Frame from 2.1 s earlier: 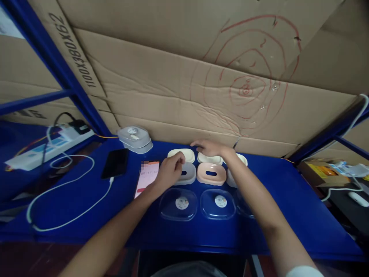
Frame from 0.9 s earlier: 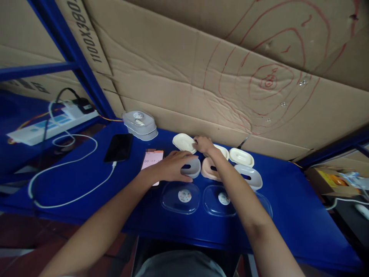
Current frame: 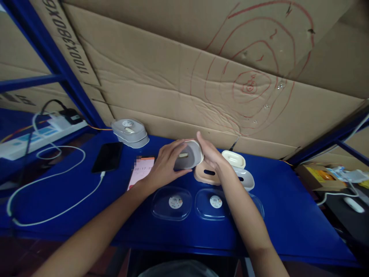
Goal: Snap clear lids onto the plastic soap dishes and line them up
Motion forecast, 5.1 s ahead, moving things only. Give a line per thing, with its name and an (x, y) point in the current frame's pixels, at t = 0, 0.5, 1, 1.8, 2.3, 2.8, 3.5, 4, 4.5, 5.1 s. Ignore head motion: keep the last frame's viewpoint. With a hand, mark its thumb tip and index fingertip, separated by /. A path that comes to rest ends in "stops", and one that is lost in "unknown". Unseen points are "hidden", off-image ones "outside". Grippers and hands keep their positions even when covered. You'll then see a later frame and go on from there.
gray slotted soap dish: (186, 155) (188, 157) (185, 157) (185, 155) (167, 138) (175, 140) (165, 138) (173, 142) (177, 146) (179, 146)
clear lid with round sticker: (172, 204) (172, 204) (172, 204) (172, 204) (172, 204) (170, 194) (168, 187) (179, 148) stops
cream soap dish tray: (196, 150) (198, 154) (195, 158) hidden hidden hidden hidden hidden hidden hidden
left hand: (190, 168)/(188, 143) (191, 171)/(180, 140) (193, 172)/(184, 141) (192, 169)/(181, 139) (169, 139)/(171, 138) (173, 143)/(174, 136) (170, 145)/(162, 132) (168, 140)/(175, 138) (172, 144)/(178, 142) (179, 150)/(179, 145)

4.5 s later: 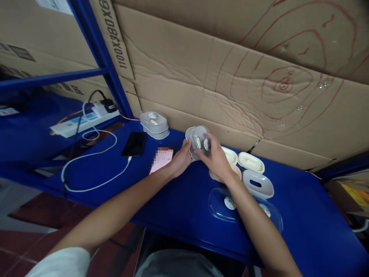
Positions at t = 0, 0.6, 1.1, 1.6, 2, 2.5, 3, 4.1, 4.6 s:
pink slotted soap dish: (224, 175) (224, 175) (224, 175) (224, 175) (224, 175) (221, 171) (215, 160) (219, 166) (218, 162)
cream soap dish tray: (229, 156) (229, 156) (229, 156) (229, 156) (229, 156) (229, 156) (229, 156) (216, 174) (215, 171)
left hand: (192, 139)/(198, 138) (199, 145)/(198, 141) (199, 143)/(196, 139) (196, 149)/(195, 147) (194, 152)/(190, 144) (208, 168)/(207, 160) (207, 158)/(213, 157) (210, 166)/(208, 158) (211, 162)/(212, 158)
right hand: (196, 152)/(205, 134) (192, 157)/(208, 133) (195, 156)/(207, 129) (196, 156)/(195, 137) (203, 156)/(194, 138) (221, 182)/(220, 165) (219, 167)/(218, 146) (219, 183)/(217, 158) (219, 180)/(215, 155)

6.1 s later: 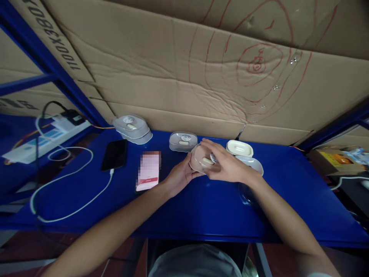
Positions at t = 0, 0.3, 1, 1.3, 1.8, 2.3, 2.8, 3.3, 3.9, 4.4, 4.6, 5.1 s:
pink slotted soap dish: (204, 159) (202, 158) (199, 156) (198, 156) (198, 154) (199, 155) (198, 156) (207, 147) stops
clear lid with round sticker: (205, 158) (203, 156) (199, 155) (199, 154) (199, 152) (199, 153) (199, 154) (208, 145) stops
clear lid with round sticker: (248, 195) (248, 195) (248, 195) (248, 195) (248, 195) (248, 195) (248, 195) (248, 195) (245, 195) (213, 176) (215, 175) (210, 177)
left hand: (192, 151)/(203, 152) (191, 151)/(201, 151) (187, 148)/(197, 148) (185, 146)/(197, 147) (185, 147)/(197, 147) (185, 148)/(195, 148) (187, 148)/(196, 149) (199, 165)/(200, 156) (204, 170)/(208, 167) (205, 168)/(204, 159) (206, 168)/(204, 158) (201, 172)/(201, 159)
right hand: (209, 171)/(200, 142) (206, 170)/(198, 146) (200, 175)/(197, 143) (199, 174)/(193, 147) (200, 172)/(193, 147) (199, 174)/(194, 146) (199, 174)/(194, 146) (207, 160)/(204, 137) (248, 207)/(249, 185) (217, 184)/(216, 166) (217, 179)/(217, 169) (222, 183)/(217, 165)

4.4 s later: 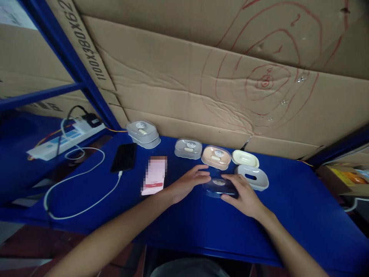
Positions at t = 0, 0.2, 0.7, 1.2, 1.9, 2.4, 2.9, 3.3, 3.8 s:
gray slotted soap dish: (253, 178) (253, 178) (253, 178) (249, 175) (243, 160) (227, 201) (222, 186) (220, 178) (221, 174)
clear lid with round sticker: (220, 186) (222, 185) (217, 187) (211, 185) (209, 188) (216, 183) (219, 179) (222, 175) (225, 172)
left hand: (211, 177)/(210, 168) (212, 178)/(209, 167) (207, 182)/(206, 168) (207, 182)/(207, 171) (208, 186)/(210, 176) (202, 183)/(206, 168) (209, 180)/(210, 169) (211, 173)/(212, 165) (212, 175)/(211, 164)
right hand: (221, 195)/(221, 176) (222, 190)/(222, 180) (227, 195)/(222, 175) (248, 185)/(248, 164) (240, 170)/(240, 157) (232, 220)/(231, 182) (220, 206)/(236, 169) (218, 198)/(231, 163) (225, 195)/(237, 161)

